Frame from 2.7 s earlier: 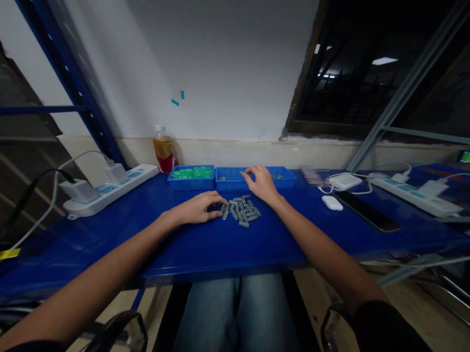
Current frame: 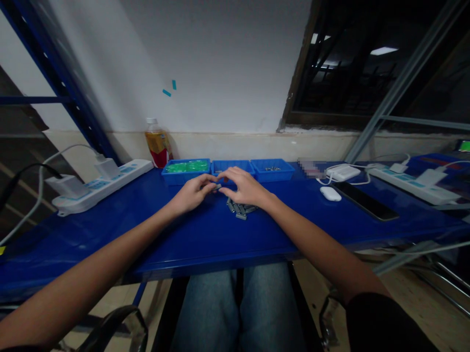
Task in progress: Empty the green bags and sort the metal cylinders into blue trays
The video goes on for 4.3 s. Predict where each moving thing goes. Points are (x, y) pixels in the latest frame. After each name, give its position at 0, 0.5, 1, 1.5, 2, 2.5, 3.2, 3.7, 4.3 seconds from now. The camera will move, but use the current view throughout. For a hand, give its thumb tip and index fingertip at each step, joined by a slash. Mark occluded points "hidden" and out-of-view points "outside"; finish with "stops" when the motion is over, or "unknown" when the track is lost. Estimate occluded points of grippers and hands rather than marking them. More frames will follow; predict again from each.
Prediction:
left hand: (217, 186)/(218, 183) (242, 204)/(241, 188) (234, 204)/(239, 198) (232, 191)/(234, 188) (225, 176)/(226, 180) (213, 194)/(219, 195) (216, 193)/(217, 195) (218, 177)/(221, 171) (203, 192)/(208, 189)
right hand: (221, 189)/(218, 182) (237, 169)/(238, 172) (240, 186)/(240, 186) (237, 189)/(236, 189) (228, 182)/(227, 177) (248, 169)/(247, 168) (232, 180)/(233, 175) (221, 186)/(221, 184) (246, 170)/(247, 170)

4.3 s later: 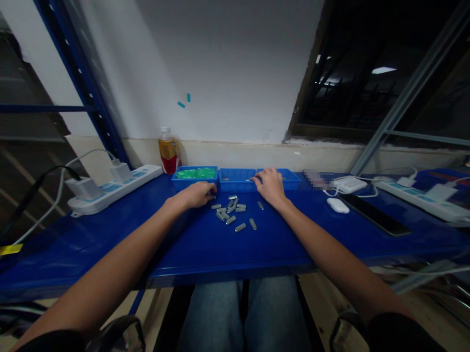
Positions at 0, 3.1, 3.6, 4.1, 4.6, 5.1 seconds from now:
left hand: (211, 198)/(215, 196) (226, 185)/(224, 191) (226, 186)/(225, 192) (226, 179)/(225, 187) (225, 179)/(223, 190) (227, 183)/(226, 190)

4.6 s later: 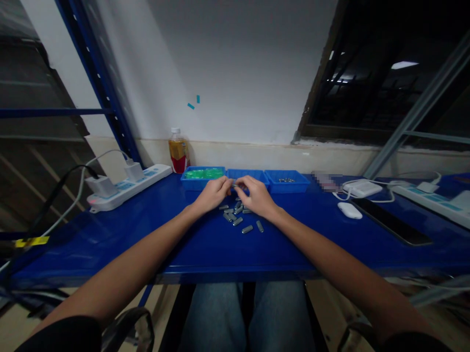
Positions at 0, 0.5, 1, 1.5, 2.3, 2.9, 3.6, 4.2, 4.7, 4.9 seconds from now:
small metal cylinder: (234, 184) (238, 185) (250, 180) hidden hidden hidden hidden hidden hidden hidden
left hand: (233, 180)/(231, 191) (235, 185)/(234, 191) (235, 194)/(238, 191) (235, 194)/(235, 198) (237, 185)/(238, 185) (237, 187)/(240, 182) (240, 204)/(240, 200) (234, 198)/(234, 202) (232, 193)/(233, 200) (233, 192)/(233, 199)
right hand: (237, 188)/(235, 188) (238, 190)/(237, 183) (251, 180)/(252, 182) (246, 185)/(244, 182) (240, 190)/(239, 185) (241, 184)/(241, 195) (255, 176)/(253, 175) (251, 183)/(247, 183) (252, 190)/(247, 186) (249, 192)/(245, 188)

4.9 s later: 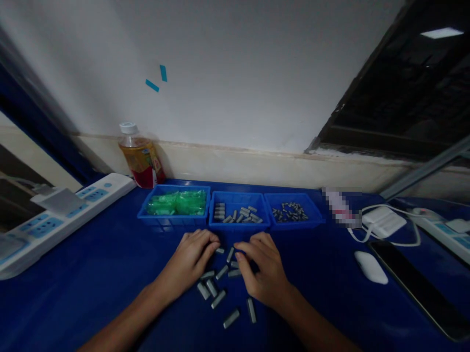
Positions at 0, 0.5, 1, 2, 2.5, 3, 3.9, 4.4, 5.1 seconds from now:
small metal cylinder: (220, 250) (226, 260) (224, 254) hidden hidden hidden hidden hidden hidden
left hand: (219, 245)/(219, 250) (226, 253)/(224, 253) (229, 271)/(226, 246) (210, 278)/(215, 258) (211, 279)/(211, 263) (215, 263)/(214, 250) (219, 269)/(217, 254) (213, 283)/(214, 262) (218, 272)/(212, 268)
right hand: (242, 255)/(236, 250) (230, 262)/(229, 264) (230, 259)/(227, 253) unknown

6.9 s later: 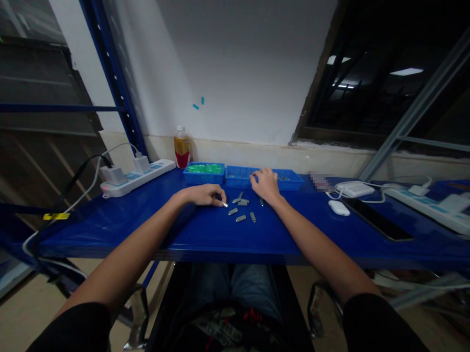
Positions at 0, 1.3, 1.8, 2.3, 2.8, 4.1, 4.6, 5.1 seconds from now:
small metal cylinder: (245, 200) (245, 200) (245, 200) (245, 200) (245, 200) (245, 200) (238, 183) hidden
small metal cylinder: (233, 211) (233, 211) (233, 206) (236, 183) hidden hidden hidden hidden
left hand: (224, 207)/(225, 205) (233, 182)/(230, 193) (232, 208)/(233, 206) (234, 186)/(236, 192) (238, 190)/(238, 191) (241, 182)/(240, 189) (237, 181)/(235, 190) (244, 221)/(240, 215)
right hand: (251, 176)/(253, 177) (234, 185)/(236, 184) (247, 176)/(249, 174) (238, 183)/(237, 184) (242, 183)/(243, 181) (244, 177)/(245, 182) (238, 187)/(238, 182) (248, 173)/(250, 174)

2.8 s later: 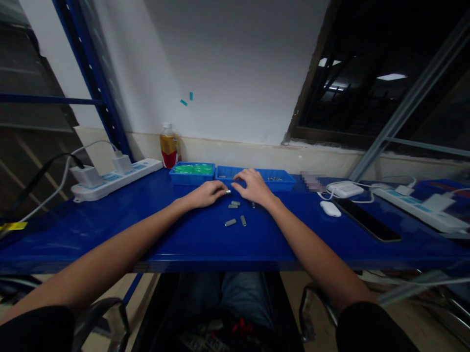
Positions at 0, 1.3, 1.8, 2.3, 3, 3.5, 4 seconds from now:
small metal cylinder: (236, 202) (236, 202) (228, 184) hidden hidden hidden hidden
left hand: (227, 192)/(229, 193) (231, 184)/(231, 191) (227, 183)/(225, 192) (233, 226)/(230, 219) (246, 213)/(249, 194) (228, 197)/(233, 197) (225, 176)/(226, 178)
right hand: (232, 185)/(233, 182) (234, 178)/(236, 183) (227, 189)/(228, 184) (239, 174)/(242, 174) (238, 172)/(242, 173) (233, 179)/(234, 180) (229, 185)/(230, 186)

